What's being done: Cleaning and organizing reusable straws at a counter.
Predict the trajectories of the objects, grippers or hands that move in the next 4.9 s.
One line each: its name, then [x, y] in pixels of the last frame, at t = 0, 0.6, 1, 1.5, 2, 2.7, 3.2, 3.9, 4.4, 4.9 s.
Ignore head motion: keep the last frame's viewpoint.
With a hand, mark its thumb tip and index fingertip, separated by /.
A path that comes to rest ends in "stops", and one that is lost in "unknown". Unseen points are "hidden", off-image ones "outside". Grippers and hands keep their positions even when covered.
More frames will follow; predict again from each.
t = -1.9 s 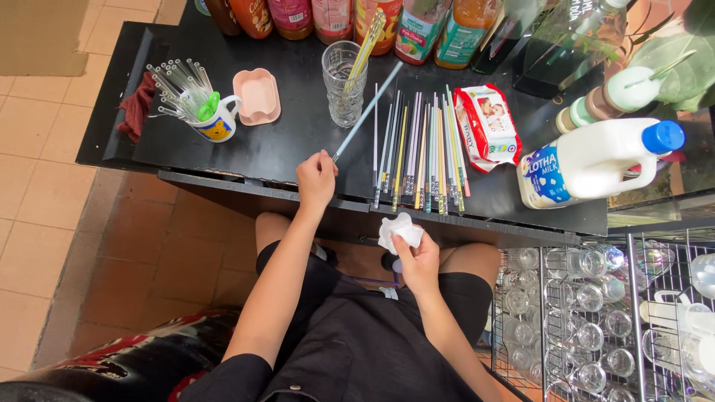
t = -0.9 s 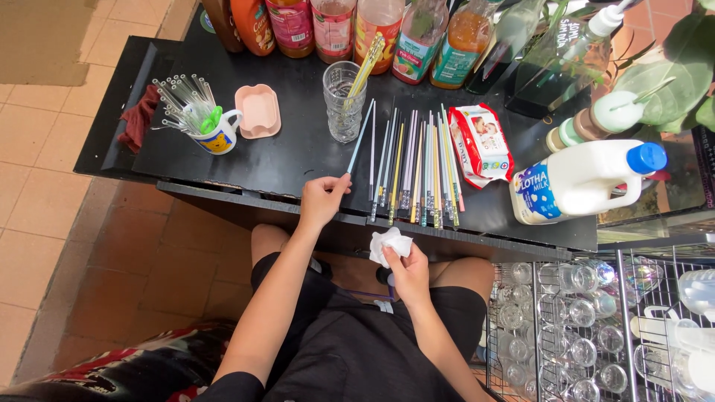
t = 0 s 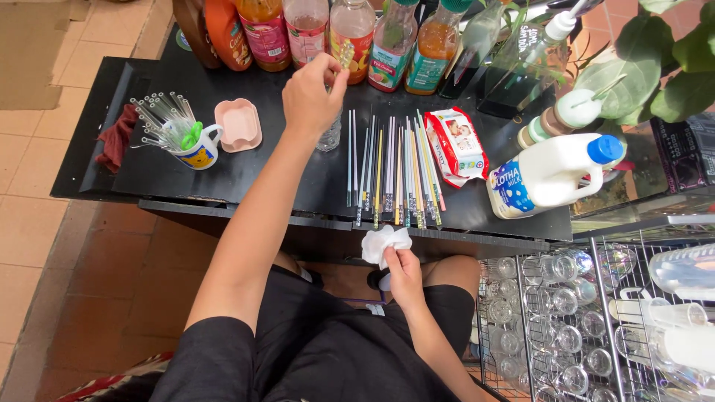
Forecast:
white wet wipe: [384, 243] [376, 248] [378, 223] [348, 177] [346, 168] [341, 192] [344, 178] [351, 180] [343, 192] [368, 151]
yellow straw: [345, 56] [360, 225] [388, 223] [356, 183] [352, 171] [352, 181] [350, 188] [358, 179] [355, 177] [352, 180]
left hand: [347, 72]/[334, 73] [300, 226]/[293, 227] [340, 236]/[342, 227] [339, 198]/[341, 191] [344, 197]/[339, 192] [340, 200]/[340, 191] [336, 199]/[338, 194] [345, 205]/[336, 198] [343, 200]/[337, 195] [347, 199]/[344, 194]
right hand: [390, 249]/[379, 248] [389, 254]/[377, 245] [387, 229]/[384, 220] [356, 186]/[357, 172] [353, 173]/[357, 158] [344, 192]/[348, 183] [350, 185]/[353, 177] [354, 187]/[357, 175] [345, 196]/[348, 185] [371, 156]/[374, 143]

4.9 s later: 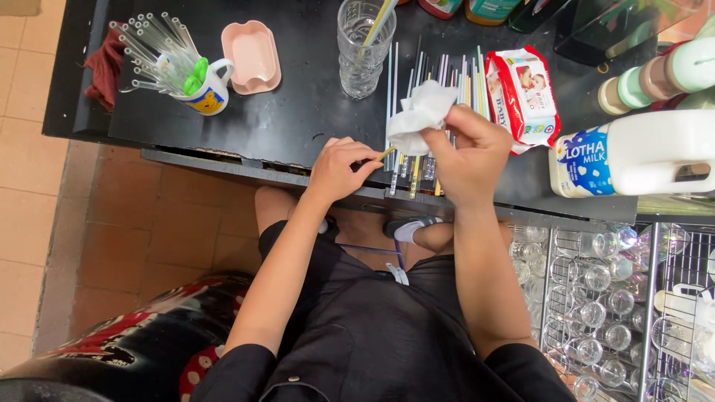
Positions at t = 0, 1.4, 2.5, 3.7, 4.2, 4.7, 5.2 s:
white wet wipe: [419, 116] [456, 205] [401, 238] [413, 187] [381, 129] [380, 144] [373, 148]
yellow straw: [391, 148] [383, 103] [376, 103] stops
gray-blue straw: hidden hidden outside [384, 205] [374, 154] [395, 131] [391, 143]
left hand: [380, 165]/[377, 158] [369, 163]/[373, 130] outside [368, 218]/[372, 206] [373, 165]/[365, 161] [370, 163]/[369, 158] [362, 163]/[367, 159]
right hand: [423, 124]/[428, 106] [457, 205]/[459, 191] [414, 234]/[403, 225] [428, 188]/[421, 187] [391, 134]/[394, 121] [384, 146]/[388, 138] [378, 155]/[381, 150]

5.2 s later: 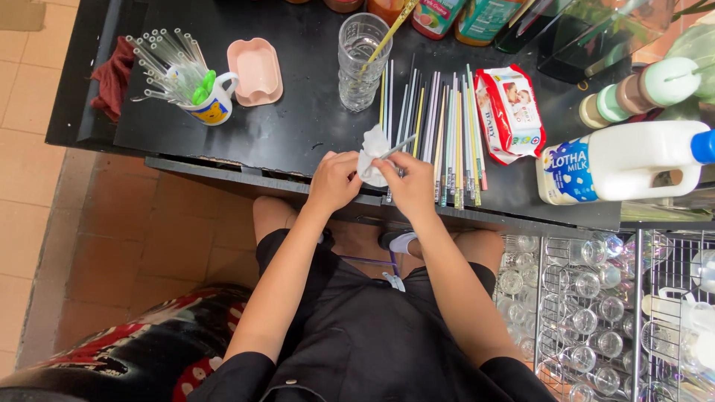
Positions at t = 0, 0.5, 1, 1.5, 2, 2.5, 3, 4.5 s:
white wet wipe: [374, 155] [396, 131] [366, 163] [401, 123] [454, 113] [392, 136] [376, 157] [437, 206]
gray-blue straw: [391, 151] [382, 155] [381, 134] [384, 155] [399, 136] [385, 154] [397, 135] [372, 113]
left hand: [363, 170]/[367, 166] [375, 170]/[367, 167] [364, 168]/[362, 163] [373, 167]/[373, 160] [370, 167]/[372, 161] [371, 167]/[367, 166] [362, 167]/[365, 162] [364, 164]/[363, 134]
right hand: [378, 162]/[382, 157] [401, 136]/[404, 121] [369, 163]/[377, 158] [399, 127]/[404, 115] [456, 123]/[444, 121] [395, 135]/[395, 127] [378, 158]/[380, 154] [450, 209]/[446, 196]

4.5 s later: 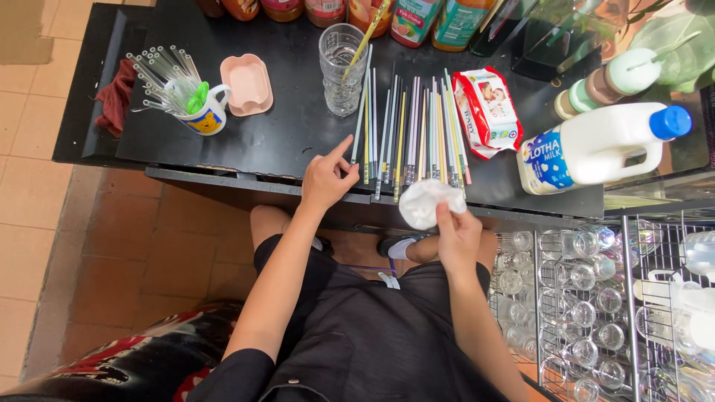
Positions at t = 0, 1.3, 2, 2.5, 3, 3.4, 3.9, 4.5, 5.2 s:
white wet wipe: [428, 203] [425, 234] [464, 233] [395, 248] [493, 230] [416, 238] [413, 237] [483, 226] [529, 233]
yellow straw: [366, 39] [370, 95] [419, 241] [424, 222] [451, 234] [444, 219] [445, 212] [457, 226] [367, 173]
left hand: [356, 167]/[353, 139] [301, 130]/[305, 134] [370, 262]/[379, 258] [376, 259]/[387, 248] [378, 262]/[384, 248] [383, 258]/[386, 246] [386, 257]/[386, 245] [393, 260]/[392, 248] [308, 218]/[308, 205]
right hand: [441, 205]/[437, 193] [426, 233]/[421, 216] [464, 219]/[463, 209] [389, 248]/[388, 239] [489, 220]/[495, 220] [415, 229]/[415, 225] [410, 229]/[410, 223] [489, 206]/[483, 212] [532, 220]/[531, 213]

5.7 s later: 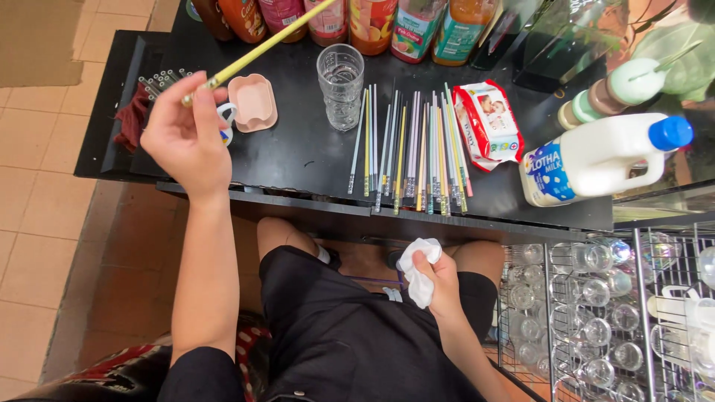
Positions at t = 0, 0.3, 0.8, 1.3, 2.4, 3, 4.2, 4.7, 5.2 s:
white wet wipe: [419, 269] [430, 266] [415, 265] [405, 269] [390, 274] [386, 274] [382, 268] [387, 270] [415, 256]
light blue straw: [371, 136] [371, 136] [371, 136] [371, 136] [371, 136] [371, 136] [374, 115] [396, 127] [407, 290]
yellow straw: [368, 143] [368, 143] [368, 143] [368, 143] [288, 54] [328, 59] hidden hidden hidden
gray-blue straw: [357, 142] [357, 142] [357, 142] [360, 135] [284, 48] [321, 51] hidden hidden hidden
yellow straw: [263, 49] [287, 62] [326, 73] [347, 72] [347, 72] [347, 72] hidden hidden hidden
left hand: [202, 87]/[202, 75] [256, 67]/[251, 60] [323, 81]/[318, 49] [370, 163]/[353, 151] [231, 93]/[229, 84] [290, 50]/[298, 43] [362, 149]/[346, 150] [369, 161]/[360, 164] [393, 329]/[395, 338]
right hand: [419, 254]/[410, 257] [431, 250]/[421, 253] [415, 248]/[406, 251] [403, 253]/[395, 256] [386, 260]/[378, 265] [382, 259]/[375, 264] [378, 254]/[370, 257] [382, 257]/[375, 259] [415, 239]/[406, 242]

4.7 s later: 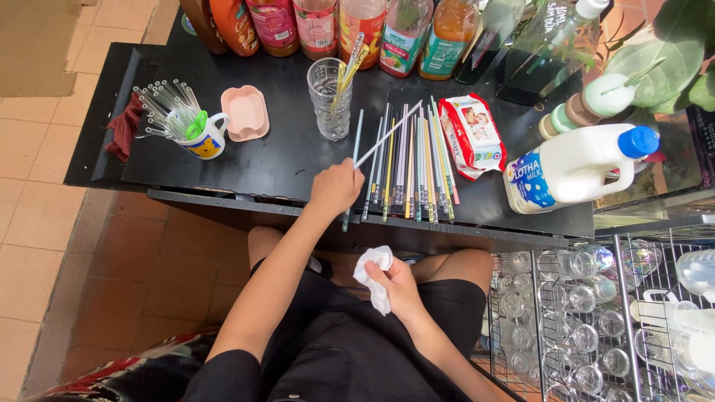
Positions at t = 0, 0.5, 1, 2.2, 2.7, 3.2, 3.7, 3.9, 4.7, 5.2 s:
white wet wipe: [374, 277] [402, 262] [391, 268] [388, 272] [390, 271] [391, 272] [399, 263] [392, 272] [407, 263] [397, 274]
light blue straw: [383, 138] [393, 296] [279, 74] [315, 68] [328, 82] stops
gray-blue straw: [354, 162] [354, 162] [354, 162] [354, 162] [373, 160] [365, 133] [377, 277] [375, 276] [282, 128] [255, 71]
left hand: [356, 170]/[348, 174] [380, 334]/[382, 343] [238, 113]/[226, 108] [293, 66]/[281, 56] [374, 171]/[367, 169] [358, 168]/[349, 163] [378, 312]/[380, 308] [376, 320]/[377, 324] [265, 206]/[269, 212] [223, 83]/[197, 86]
right hand: [370, 264]/[363, 266] [401, 246]/[393, 249] [390, 252]/[383, 256] [385, 257]/[378, 259] [387, 257]/[381, 257] [389, 258]/[382, 256] [404, 243]/[388, 240] [385, 256]/[373, 258] [402, 248]/[394, 241] [388, 259]/[380, 254]

